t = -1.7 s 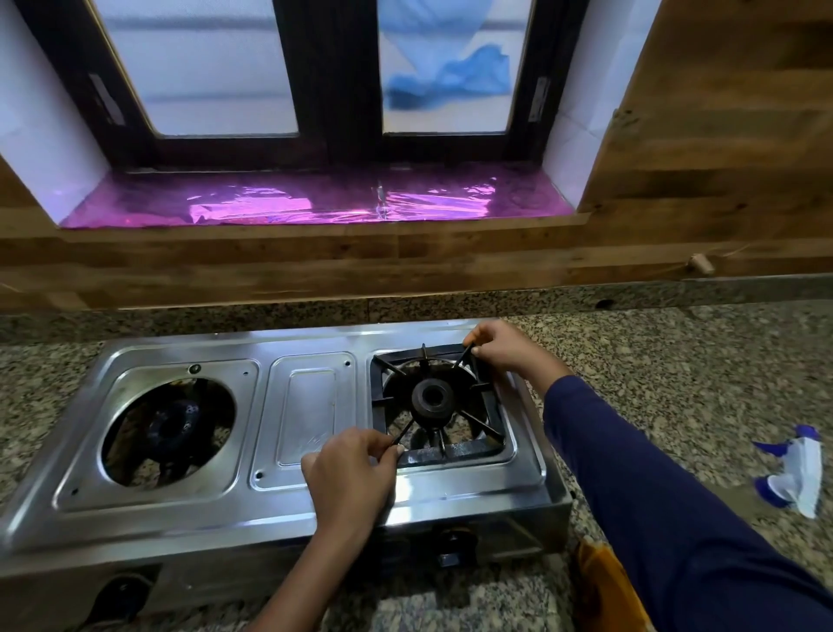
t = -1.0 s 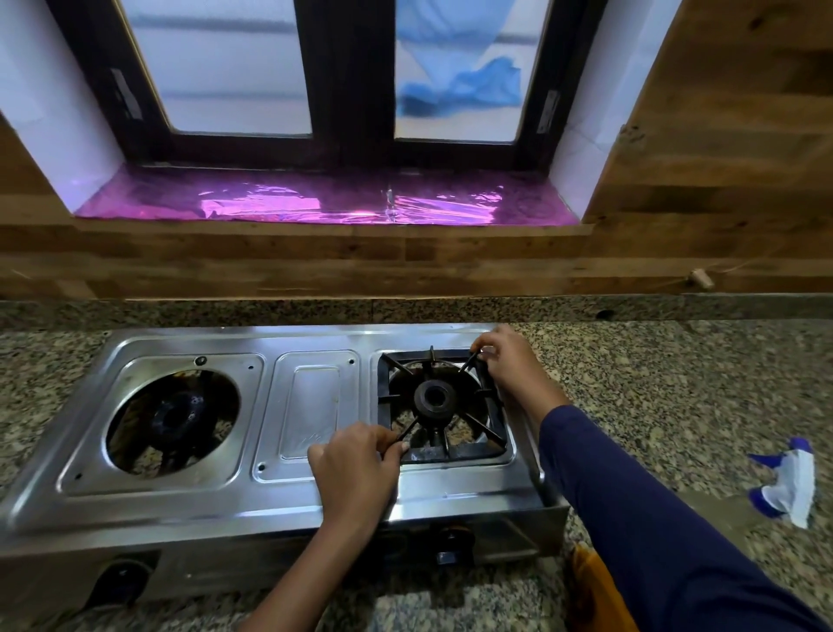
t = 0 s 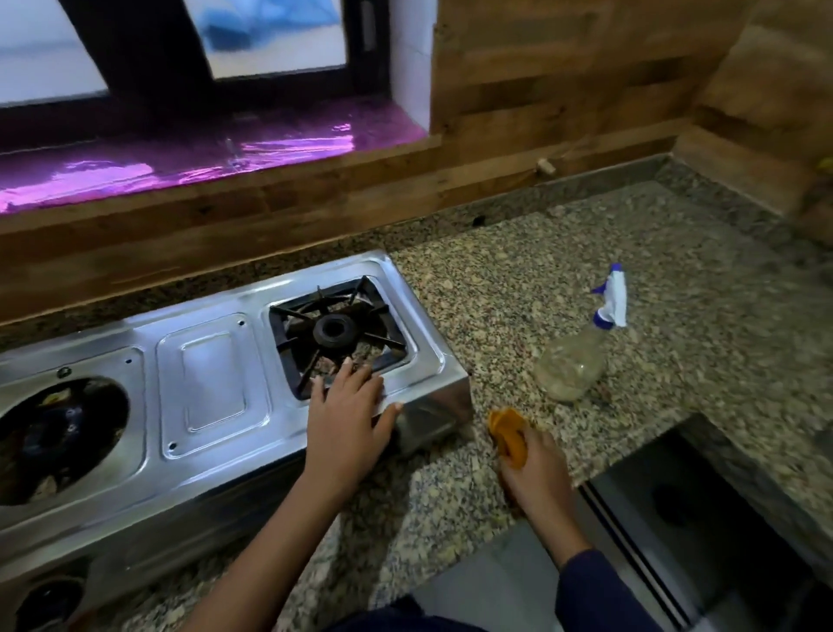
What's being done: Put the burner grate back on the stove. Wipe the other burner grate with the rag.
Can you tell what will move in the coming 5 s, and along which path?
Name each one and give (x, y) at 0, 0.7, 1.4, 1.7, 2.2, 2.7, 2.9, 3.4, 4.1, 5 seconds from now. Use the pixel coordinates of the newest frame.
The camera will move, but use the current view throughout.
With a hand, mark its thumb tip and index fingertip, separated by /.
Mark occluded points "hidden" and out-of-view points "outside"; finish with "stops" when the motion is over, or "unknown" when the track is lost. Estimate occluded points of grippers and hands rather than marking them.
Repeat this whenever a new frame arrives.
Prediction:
orange rag: (509, 435) outside outside outside outside hidden outside outside hidden hidden
left hand: (397, 401)/(383, 388) (8, 537)/(29, 488) outside outside outside outside unknown
right hand: (501, 461)/(516, 439) (118, 435)/(121, 428) outside outside outside outside outside outside outside outside

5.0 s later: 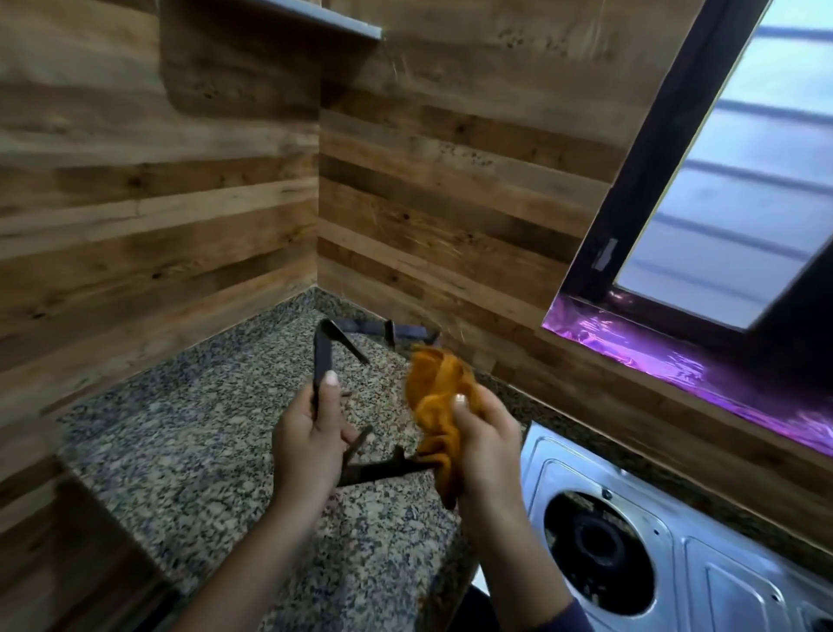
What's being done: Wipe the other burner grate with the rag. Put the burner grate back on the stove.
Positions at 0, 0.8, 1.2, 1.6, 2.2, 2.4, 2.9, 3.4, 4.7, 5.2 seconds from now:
black square burner grate: (380, 401) (419, 393) (397, 385) (438, 391) (556, 472) (630, 522) outside outside (613, 554) (612, 553)
orange rag: (440, 407) (459, 361) (516, 385) (454, 413) (630, 525) outside outside outside stops
left hand: (330, 376)/(346, 409) (355, 331)/(362, 353) (328, 344)/(338, 377) (377, 354)/(389, 389) (496, 425)/(510, 458) (563, 460)/(578, 503) outside outside (558, 555)/(552, 558) (566, 557)/(556, 556)
right hand: (456, 398)/(442, 384) (464, 343)/(489, 343) (525, 364)/(526, 354) (433, 460)/(439, 421) (622, 586)/(609, 530) outside outside outside (657, 529)/(659, 512) (658, 540)/(660, 531)

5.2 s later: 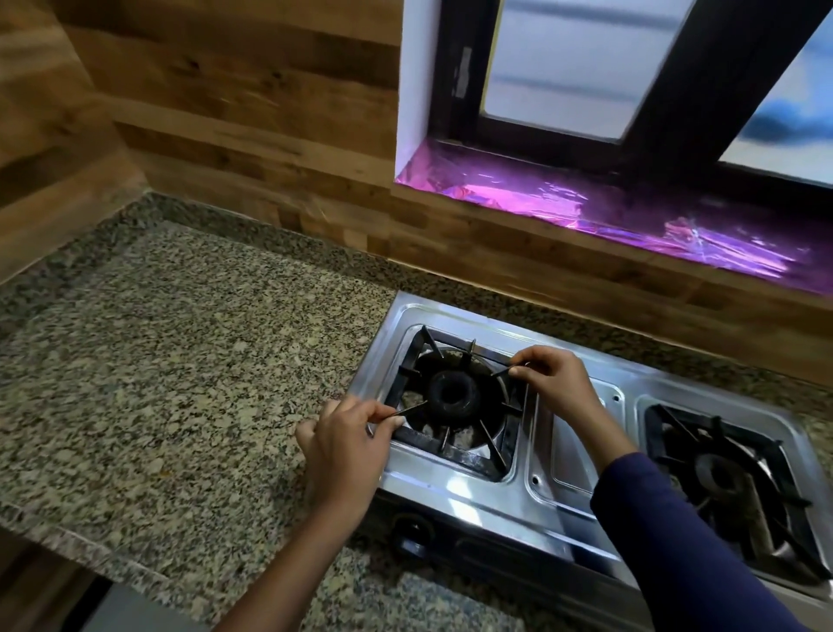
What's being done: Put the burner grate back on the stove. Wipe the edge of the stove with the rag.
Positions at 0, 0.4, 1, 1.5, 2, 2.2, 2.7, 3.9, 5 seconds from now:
left hand: (402, 416)/(392, 417) (400, 410)/(390, 412) (404, 418)/(394, 419) (404, 410)/(396, 410) (402, 418)/(394, 417) (403, 417)/(395, 416) (398, 418)/(391, 415) outside outside
right hand: (512, 376)/(511, 368) (508, 360)/(502, 353) (533, 376)/(519, 366) (527, 361)/(513, 354) (524, 373)/(511, 365) (528, 373)/(510, 366) (522, 381)/(508, 370) outside outside

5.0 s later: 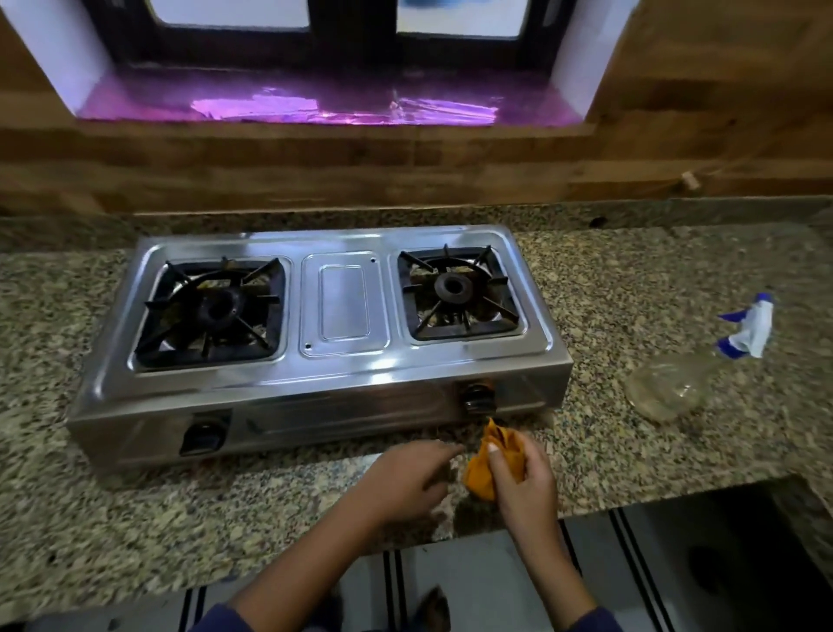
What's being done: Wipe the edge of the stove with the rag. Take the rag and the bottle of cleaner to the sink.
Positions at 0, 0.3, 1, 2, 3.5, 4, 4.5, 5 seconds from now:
orange rag: (492, 460) (375, 417) (35, 422) (565, 350) (632, 387) (669, 400) (802, 469) outside
clear spray bottle with white and blue nozzle: (692, 371) (692, 371) (692, 371) (692, 371) (692, 371) (686, 365) outside outside
left hand: (445, 482)/(461, 447) (357, 421)/(373, 398) (23, 441)/(55, 415) (500, 362)/(490, 325) (652, 418)/(632, 380) (658, 399)/(640, 389) (785, 475)/(769, 451) outside
right hand: (490, 446)/(496, 437) (375, 404)/(382, 390) (58, 450)/(65, 437) (554, 349)/(555, 340) (664, 372)/(639, 359) (690, 352)/(714, 347) outside outside

